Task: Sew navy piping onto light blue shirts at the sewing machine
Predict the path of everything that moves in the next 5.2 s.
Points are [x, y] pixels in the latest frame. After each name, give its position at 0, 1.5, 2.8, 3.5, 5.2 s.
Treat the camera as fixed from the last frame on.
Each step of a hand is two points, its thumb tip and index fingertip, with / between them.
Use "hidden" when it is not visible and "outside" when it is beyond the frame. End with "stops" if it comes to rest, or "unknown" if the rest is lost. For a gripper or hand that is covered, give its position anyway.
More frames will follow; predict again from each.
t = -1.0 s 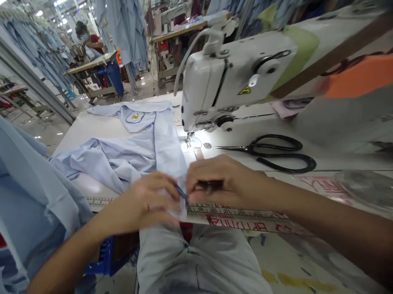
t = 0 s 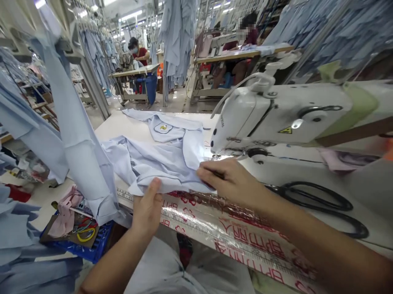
light blue shirt with navy piping: [157, 157] [163, 150] [169, 153] [178, 154] [174, 143]
small dark thread snips: [215, 173] [196, 177] [214, 147] [222, 143] hidden
right hand: [192, 169]/[206, 180] [176, 181]/[176, 175] [201, 143]/[196, 148] [204, 141]/[198, 143] unknown

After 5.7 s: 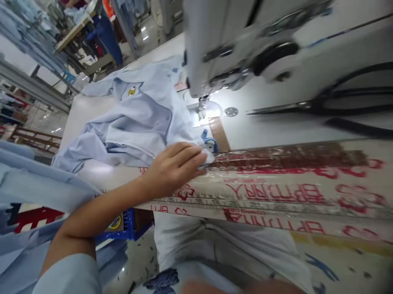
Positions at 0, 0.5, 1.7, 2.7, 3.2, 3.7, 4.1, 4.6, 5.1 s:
light blue shirt with navy piping: [135, 131] [103, 139] [119, 145] [123, 138] [131, 139] [131, 140] [131, 139] [130, 139] [127, 140]
small dark thread snips: hidden [166, 168] [219, 154] [224, 141] [221, 137] [219, 135] [219, 135] [224, 139] [218, 139]
left hand: [200, 171]/[203, 161] [127, 109]/[137, 105] [177, 147]/[186, 142] [178, 137]/[193, 129] [185, 127]/[199, 117] [186, 127]/[198, 118] [185, 126]/[196, 119] [188, 126]/[198, 121] [189, 127]/[197, 122]

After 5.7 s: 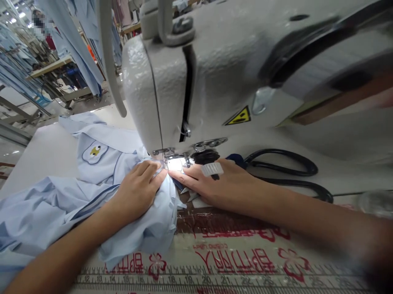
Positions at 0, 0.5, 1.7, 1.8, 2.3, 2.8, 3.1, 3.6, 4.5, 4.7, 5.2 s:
light blue shirt with navy piping: [98, 194] [97, 190] [99, 190] [98, 190] [98, 190] [97, 190] [96, 191] [94, 189] [101, 180] [91, 203] [21, 288]
small dark thread snips: [192, 196] [194, 197] [197, 195] [197, 195] [196, 202] [195, 200] [195, 202] [194, 198] [188, 194] [192, 222] [118, 260]
left hand: [157, 179]/[167, 170] [161, 180]/[168, 173] [163, 182]/[172, 176] [163, 181]/[171, 175] [166, 182]/[171, 175] [166, 180]/[170, 173] [165, 181]/[170, 174] [165, 179]/[171, 171] [144, 151]/[145, 157] [133, 160]/[132, 168] [47, 259]/[76, 249]
right hand: [193, 178]/[175, 176] [191, 179]/[184, 183] unknown

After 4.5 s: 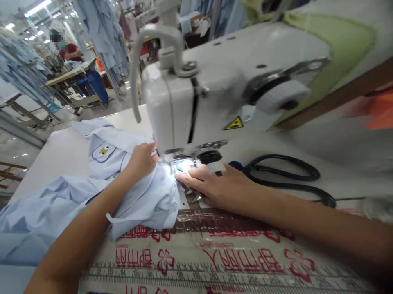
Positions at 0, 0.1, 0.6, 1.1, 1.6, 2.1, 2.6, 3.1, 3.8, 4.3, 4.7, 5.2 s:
light blue shirt with navy piping: [114, 180] [106, 200] [57, 261] [74, 242] [59, 269] [57, 271] [73, 284] [80, 270] [57, 271] [95, 214] [92, 271] [91, 284]
large black scissors: [264, 173] [264, 173] [264, 173] [259, 177] [229, 245] [195, 234] [187, 232] [193, 240] [222, 208] [162, 246] [184, 217] [182, 206]
small dark thread snips: [195, 196] [200, 220] [139, 239] hidden hidden hidden hidden hidden hidden hidden hidden hidden
left hand: [153, 154]/[153, 160] [144, 161]/[142, 170] [81, 235]/[98, 234] [117, 233]/[117, 223] [91, 244]/[96, 226] [108, 260]/[114, 235] [110, 254]/[124, 237] [129, 243]/[135, 224] outside [124, 152]/[121, 147] [117, 214]/[124, 199] [144, 230]/[141, 216]
right hand: [201, 185]/[181, 182] [192, 199]/[172, 195] [111, 242]/[118, 245] [293, 177]/[264, 166] [223, 258]/[196, 234] [162, 260]/[172, 232] [146, 287]/[149, 241] outside/[166, 217] [194, 227]/[197, 195] [152, 272]/[134, 235] [155, 248]/[166, 202] [146, 254]/[154, 208]

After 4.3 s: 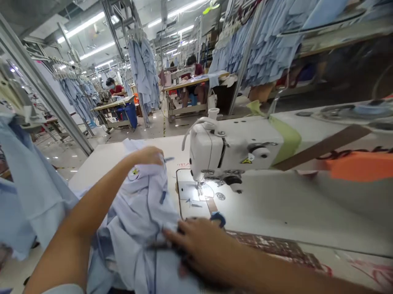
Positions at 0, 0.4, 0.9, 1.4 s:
light blue shirt with navy piping: [138, 208] [148, 237] [154, 239] [165, 241]
large black scissors: [187, 257] [219, 235] [225, 221] [251, 230]
left hand: [166, 167]/[163, 163] [172, 201]/[170, 197] [194, 212]/[185, 210] [200, 210]/[196, 210]
right hand: [180, 272]/[165, 236] [194, 234]/[201, 209] [197, 223]/[199, 202] [210, 224]/[208, 207]

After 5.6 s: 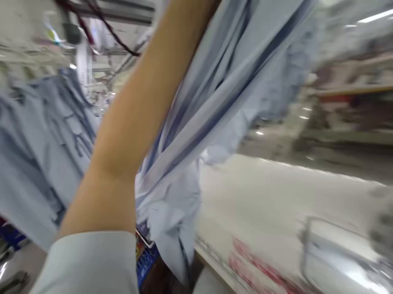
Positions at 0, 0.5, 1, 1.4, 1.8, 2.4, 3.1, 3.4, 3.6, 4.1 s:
light blue shirt with navy piping: hidden [218, 229] [248, 235] [242, 230] [259, 222] [260, 228] [266, 231] [262, 231] stops
small dark thread snips: hidden hidden hidden hidden [300, 262] outside outside outside outside outside

